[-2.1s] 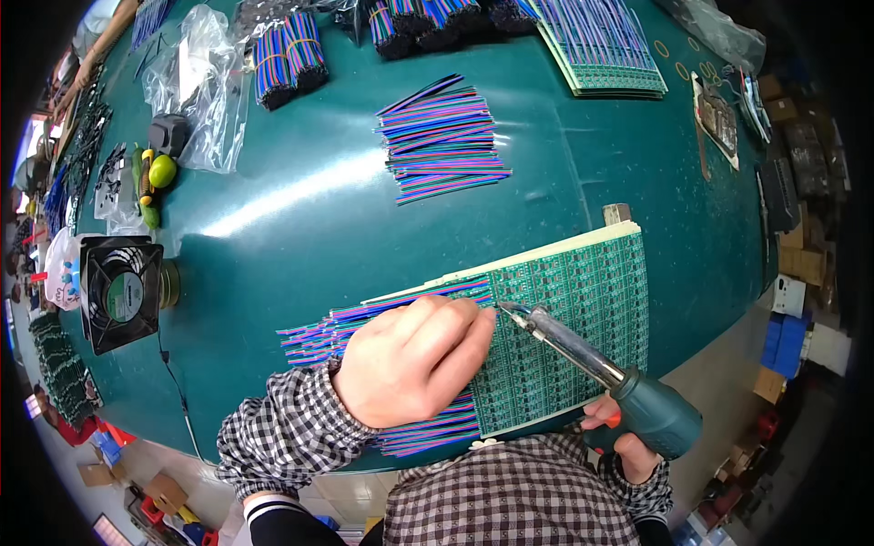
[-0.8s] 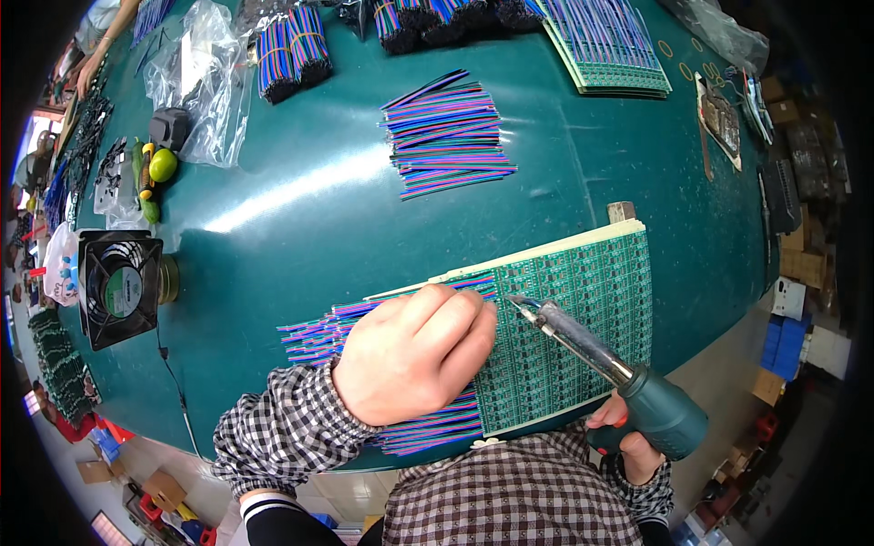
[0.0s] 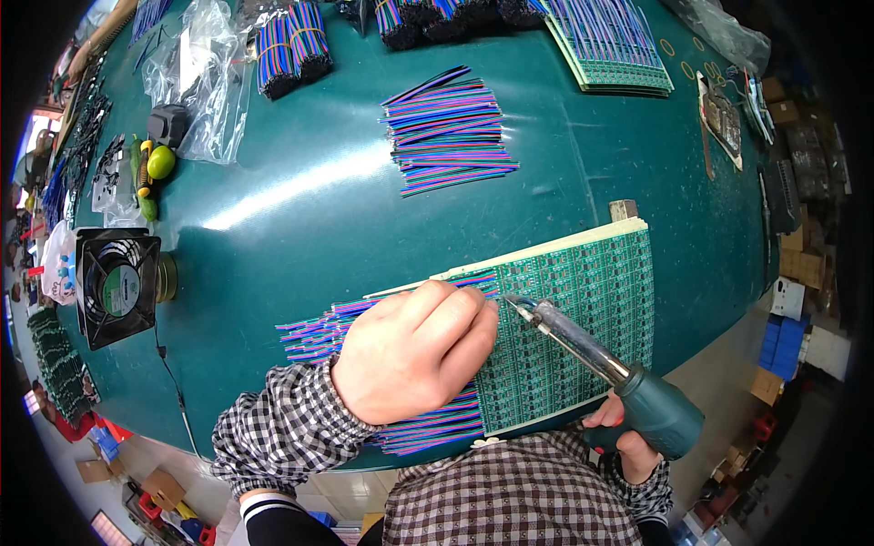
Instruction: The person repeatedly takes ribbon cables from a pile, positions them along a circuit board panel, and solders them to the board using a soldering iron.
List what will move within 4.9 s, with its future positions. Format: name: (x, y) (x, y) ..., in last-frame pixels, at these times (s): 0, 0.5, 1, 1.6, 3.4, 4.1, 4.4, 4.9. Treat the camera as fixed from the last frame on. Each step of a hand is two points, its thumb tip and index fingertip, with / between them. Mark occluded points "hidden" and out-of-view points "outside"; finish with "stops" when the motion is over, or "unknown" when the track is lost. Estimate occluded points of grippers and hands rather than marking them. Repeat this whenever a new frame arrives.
right hand: (601, 446)/(617, 382) (631, 440)/(608, 391) (624, 444)/(603, 407) (603, 447)/(614, 387) (624, 445)/(606, 411) stops

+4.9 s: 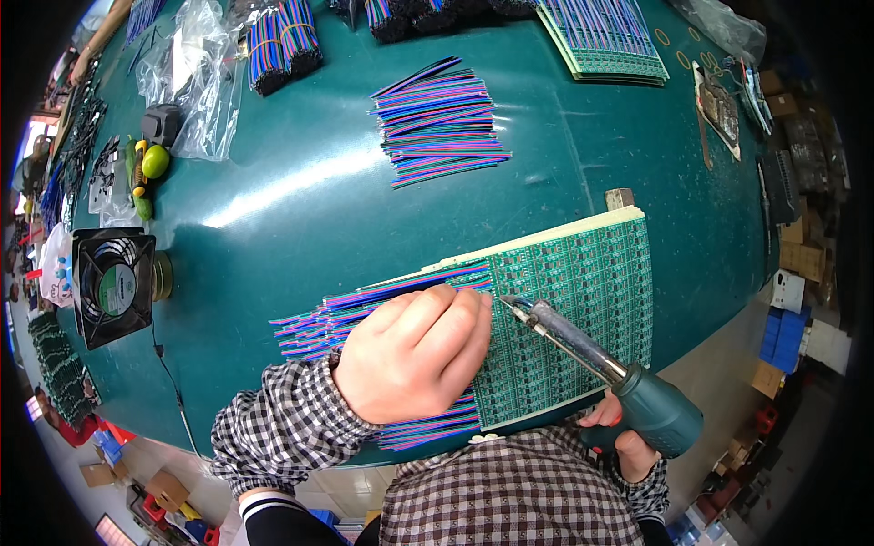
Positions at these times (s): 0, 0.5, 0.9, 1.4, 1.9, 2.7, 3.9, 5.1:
green soldering gun: (631, 382) (630, 383) (626, 383) (634, 382) (673, 362) (694, 333) (645, 384) (631, 385)
multicolored ribbon cable: (483, 289) (484, 291) (483, 291) (483, 291) (435, 295) stops
multicolored ribbon cable: hidden hidden hidden hidden hidden (473, 188) (483, 299) hidden
multicolored ribbon cable: hidden hidden hidden hidden hidden (468, 198) (442, 203) (442, 203)
left hand: (460, 338)/(478, 303) (462, 338)/(477, 301) (463, 338)/(477, 303) (464, 338)/(479, 303) (430, 370)/(481, 332) (456, 190)/(446, 181) (459, 348)/(486, 308) unknown
right hand: (622, 440)/(604, 403) (603, 447)/(613, 381) (602, 445)/(610, 381) (622, 442)/(603, 410) (671, 423)/(645, 369) (703, 380)/(661, 346) (634, 445)/(610, 406) (602, 447)/(612, 381)

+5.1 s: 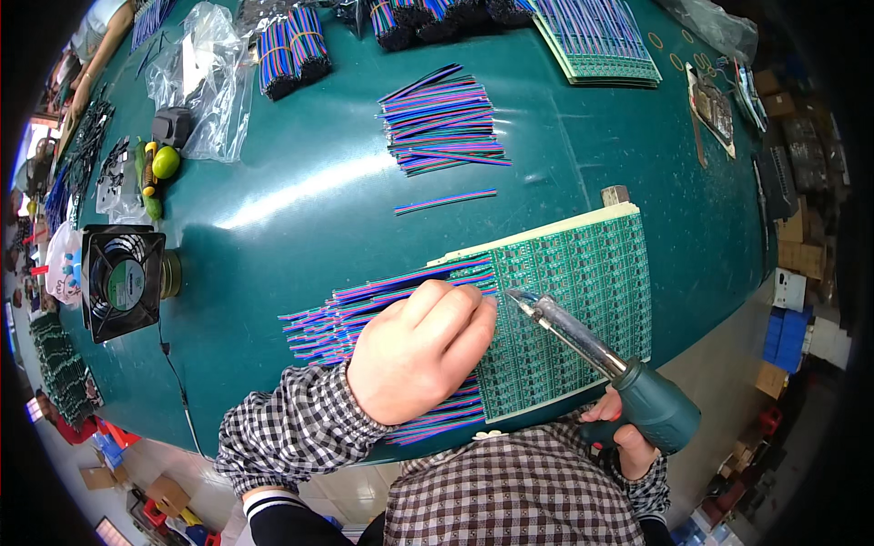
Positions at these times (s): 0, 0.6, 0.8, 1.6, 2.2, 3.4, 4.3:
right hand: (606, 440)/(614, 376) (607, 444)/(613, 382) (604, 445)/(613, 382) (605, 442)/(612, 380) (601, 445)/(609, 385) (603, 447)/(611, 390) (618, 442)/(602, 416)

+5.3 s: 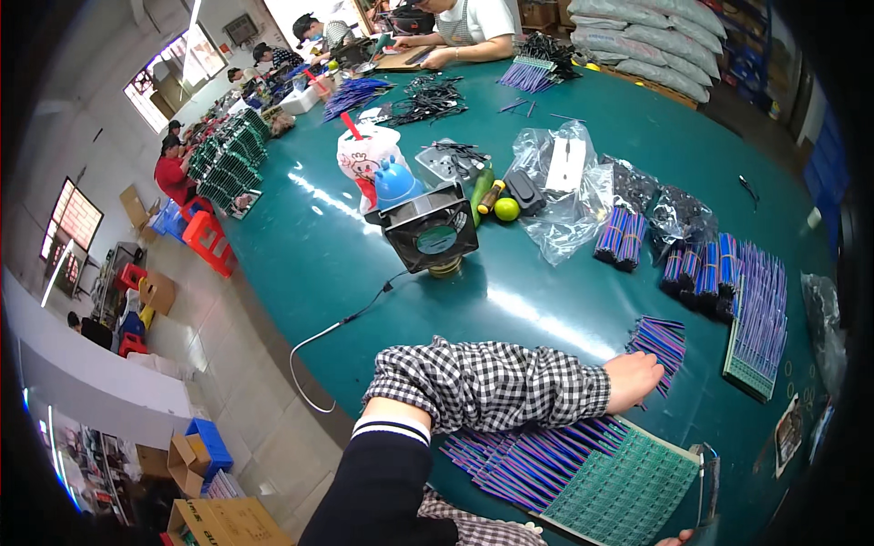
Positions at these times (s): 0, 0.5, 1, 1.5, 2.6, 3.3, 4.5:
green soldering gun: (707, 526) (692, 545) outside outside outside stops
multicolored ribbon cable: (639, 404) (641, 398) (599, 458) stops
left hand: (638, 395)/(639, 392) (625, 401)/(642, 395) (570, 472)/(604, 461) stops
right hand: outside/(684, 533) outside/(674, 542) outside outside stops

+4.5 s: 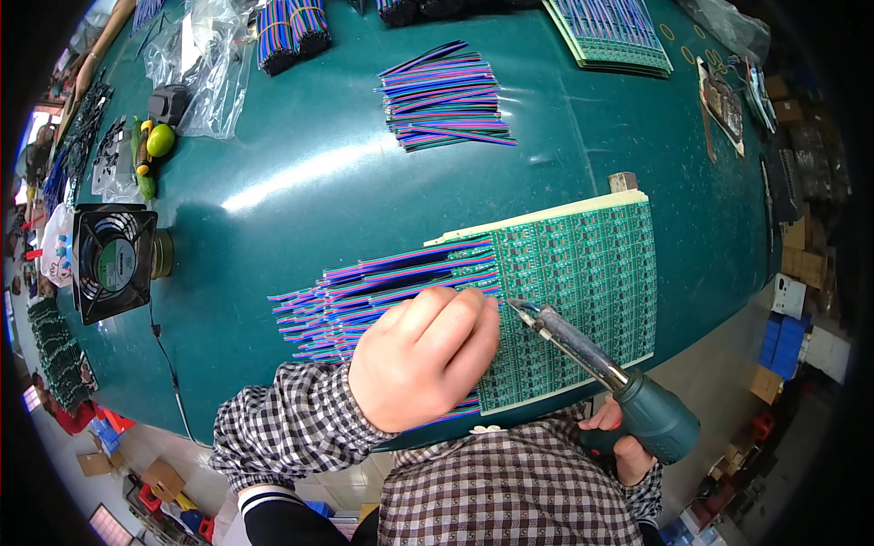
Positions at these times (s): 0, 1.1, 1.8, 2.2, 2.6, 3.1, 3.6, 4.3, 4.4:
green soldering gun: (634, 389) (630, 387) (635, 389) (635, 393) (631, 394) (632, 394) (651, 375) (687, 326) (688, 328)
multicolored ribbon cable: (489, 289) (489, 287) (489, 289) (485, 290) (480, 291) (473, 292) (466, 293) (442, 299) (442, 299)
multicolored ribbon cable: (464, 136) (464, 136) (464, 136) (464, 136) (464, 136) (464, 136) (464, 136) (496, 152) (496, 155)
right hand: (607, 448)/(612, 389) (603, 448)/(608, 389) (617, 449)/(605, 389) (613, 449)/(611, 394) (603, 449)/(607, 397) (602, 449)/(605, 398) (639, 439)/(614, 388) (692, 378)/(657, 335) (692, 379)/(657, 336)

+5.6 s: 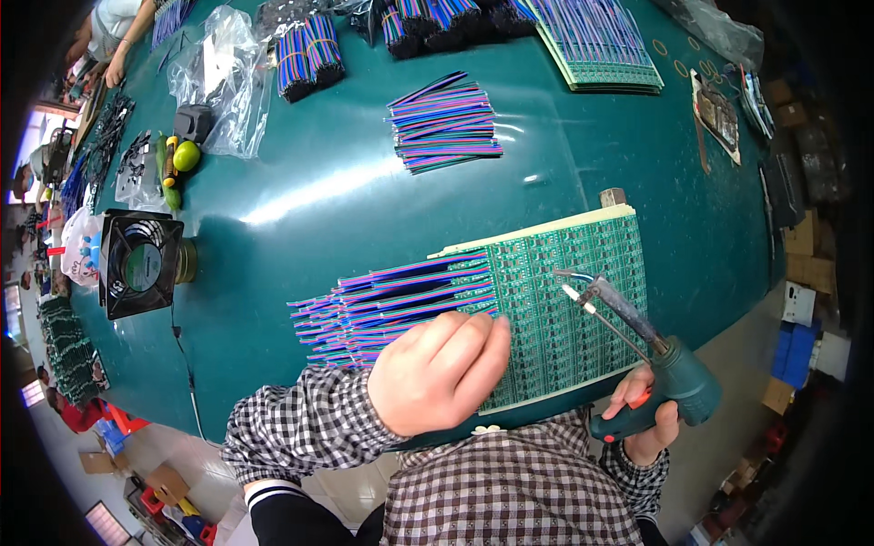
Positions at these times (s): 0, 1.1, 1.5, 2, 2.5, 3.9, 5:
green soldering gun: (668, 355) (657, 374) (643, 385) (629, 396) (619, 394) (619, 399) (622, 404)
right hand: (673, 407)/(641, 362) (658, 425)/(633, 370) (640, 446)/(614, 401) (608, 451)/(606, 410) (594, 450)/(602, 401) (596, 454)/(601, 402) (598, 458)/(602, 406)

